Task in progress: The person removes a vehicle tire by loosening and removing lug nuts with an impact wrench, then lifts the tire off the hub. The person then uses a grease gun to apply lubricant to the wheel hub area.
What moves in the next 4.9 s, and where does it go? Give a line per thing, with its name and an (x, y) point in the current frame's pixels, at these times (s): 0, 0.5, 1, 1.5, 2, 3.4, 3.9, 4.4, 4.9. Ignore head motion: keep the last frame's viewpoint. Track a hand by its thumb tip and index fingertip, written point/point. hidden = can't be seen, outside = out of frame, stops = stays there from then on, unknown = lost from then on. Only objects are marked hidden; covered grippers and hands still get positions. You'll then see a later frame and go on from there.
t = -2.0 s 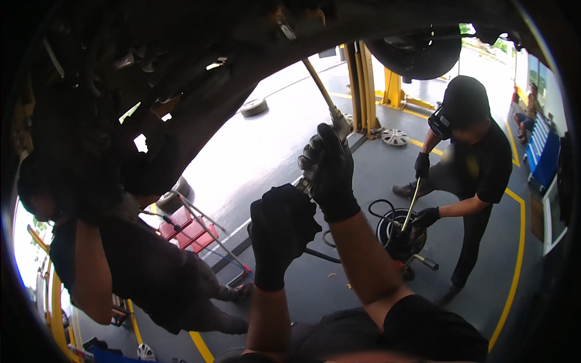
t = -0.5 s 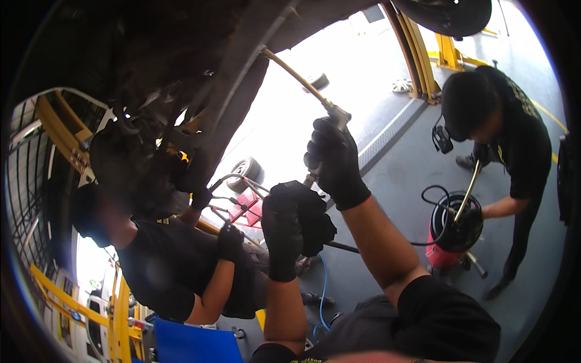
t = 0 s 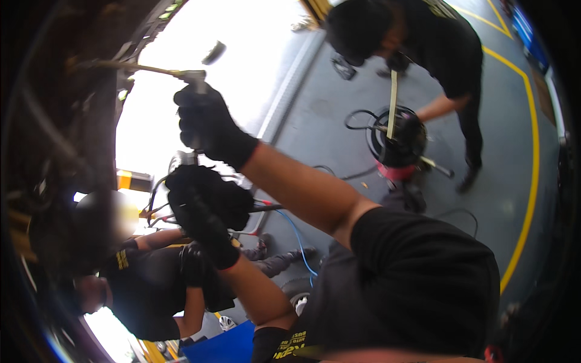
metal grease gun with long nozzle: (193, 78) (188, 69) (185, 61) (184, 59) (178, 69) (180, 64) (179, 65) (185, 65) (185, 62)
black rag: (227, 198) (229, 200) (225, 193) (212, 188) (196, 197) (208, 184) (205, 184) (203, 188) (197, 192)
left hand: (188, 190)/(185, 176) (187, 192)/(191, 171) (184, 179)/(178, 165) (180, 169)/(198, 162) (159, 181)/(192, 173) (195, 175)/(185, 158) (190, 179)/(180, 165) (186, 178)/(184, 167) (178, 182)/(180, 169)
right hand: (183, 92)/(192, 101) (175, 93)/(177, 87) (174, 84)/(180, 85) (167, 81)/(177, 81) (162, 87)/(174, 88) (172, 82)/(181, 86) (172, 80)/(172, 85) (179, 76)/(181, 82) (179, 75)/(184, 81)

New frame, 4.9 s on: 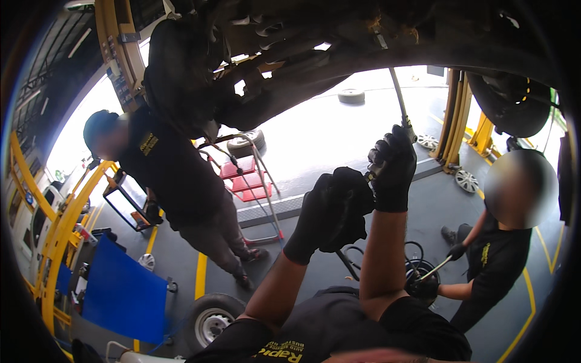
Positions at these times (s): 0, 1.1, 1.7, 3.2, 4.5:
metal grease gun with long nozzle: (408, 130) (408, 128) (408, 128) (432, 189) (311, 203)
black rag: (354, 204) (355, 202) (352, 203) (358, 231) (259, 262)
left hand: (354, 188)/(357, 181) (350, 192)/(351, 181) (358, 200)/(360, 188) (372, 233)/(372, 224) (262, 262)/(258, 249)
right hand: (397, 129)/(396, 137) (397, 128)/(400, 144) (399, 129)/(401, 145) (420, 186)/(416, 201) (299, 209)/(303, 228)

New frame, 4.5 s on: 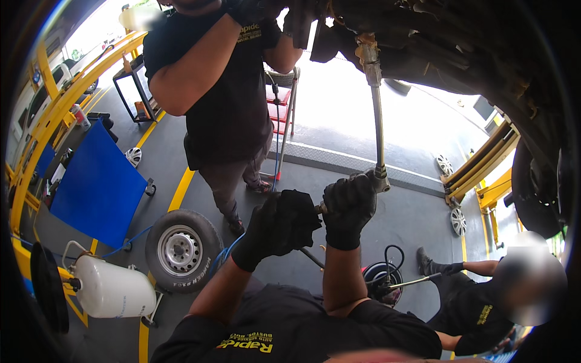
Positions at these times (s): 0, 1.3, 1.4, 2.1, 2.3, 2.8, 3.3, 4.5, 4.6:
metal grease gun with long nozzle: (381, 177) (359, 173) (360, 173) (368, 169) (367, 170) (372, 171) (365, 175) (358, 190) (360, 190)
black rag: (299, 218) (266, 225) (264, 223) (264, 176) (269, 176) (276, 185) (279, 190) (266, 190) (268, 194)
left hand: (303, 219)/(305, 202) (247, 209)/(261, 208) (243, 204)/(257, 206) (224, 148)/(232, 141) (237, 156)/(253, 151) (245, 163)/(266, 160) (258, 189)/(267, 173) (257, 191)/(269, 187) (258, 193)/(271, 188)
right hand: (366, 176)/(359, 198) (342, 170)/(341, 189) (343, 170)/(343, 189) (354, 165)/(355, 188) (356, 168)/(359, 191) (369, 174)/(358, 194) (345, 167)/(348, 192) (355, 187)/(345, 197) (354, 187)/(345, 197)

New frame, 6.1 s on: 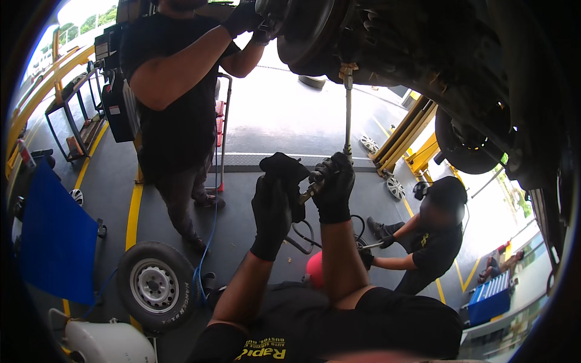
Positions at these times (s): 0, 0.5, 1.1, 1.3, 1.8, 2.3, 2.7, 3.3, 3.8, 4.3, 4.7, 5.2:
metal grease gun with long nozzle: (348, 152) (346, 152) (345, 151) (345, 151) (341, 151) (339, 149) (345, 158) (341, 156) (338, 156) stops
left hand: (279, 179)/(285, 176) (278, 180)/(279, 166) (275, 176)/(280, 169) (275, 175)/(280, 168) (272, 172)/(275, 172) (268, 172)/(272, 171) (276, 169)/(282, 168) (277, 170)/(283, 167) (274, 168)/(281, 165) (271, 169)/(279, 163) stops
right hand: (338, 153)/(341, 168) (337, 152)/(337, 167) (334, 152)/(335, 166) (334, 153)/(335, 167) (331, 152)/(333, 167) (328, 150)/(331, 164) (335, 157)/(335, 172) (328, 155)/(331, 168) (325, 155)/(328, 166) stops

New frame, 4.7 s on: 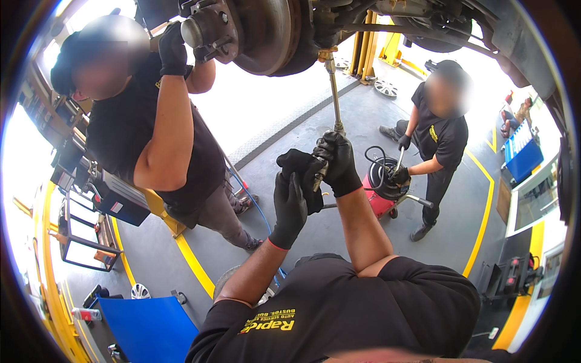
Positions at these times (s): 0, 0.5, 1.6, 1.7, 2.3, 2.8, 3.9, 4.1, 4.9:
metal grease gun with long nozzle: (339, 128) (339, 130) (339, 130) (340, 131) (342, 132) (349, 131) (430, 93) outside outside
black rag: (300, 171) (301, 173) (299, 174) (300, 174) (299, 173) (305, 174) (369, 136) (353, 81) (292, 116)
left hand: (295, 177)/(296, 165) (292, 176)/(295, 166) (288, 177)/(290, 164) (288, 176)/(291, 165) (288, 175)/(294, 165) (296, 177)/(303, 165) (357, 132)/(363, 122) (344, 81)/(349, 81) (278, 110)/(296, 110)
right hand: (326, 134)/(334, 141) (326, 133)/(335, 143) (328, 133)/(335, 144) (328, 133)/(335, 145) (330, 132)/(334, 143) (336, 131)/(342, 146) (417, 102)/(416, 123) outside/(415, 6) outside

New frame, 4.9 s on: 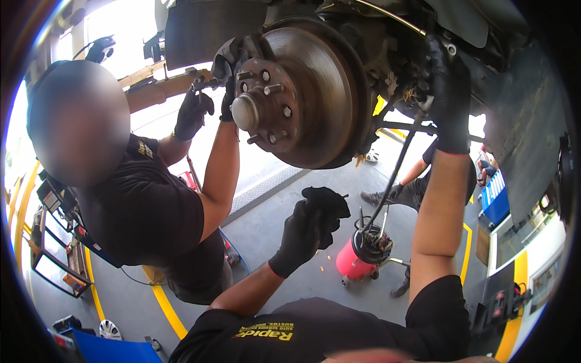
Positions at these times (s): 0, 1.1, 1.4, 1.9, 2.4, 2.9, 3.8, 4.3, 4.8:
metal grease gun with long nozzle: (445, 45) (438, 76) (446, 98) (445, 76) (438, 48) (443, 43) (446, 8) (448, 10) (444, 7)
black rag: (327, 209) (383, 177) (419, 143) (431, 138) (448, 137) (453, 134) (444, 134) (442, 139) (437, 135)
left hand: (315, 203)/(330, 203) (365, 180)/(364, 164) (404, 158)/(401, 137) (402, 107)/(426, 98) (431, 103)/(437, 88) (436, 104)/(441, 95) (451, 133)/(445, 104) (438, 124)/(440, 116) (442, 135)/(432, 104)
right hand: (435, 40)/(425, 45) (433, 0)/(432, 19) (434, 5)/(432, 27) (433, 10)/(428, 19) (440, 16)/(436, 17) (441, 8)/(436, 21) (446, 11)/outside (436, 20)/(441, 11) outside

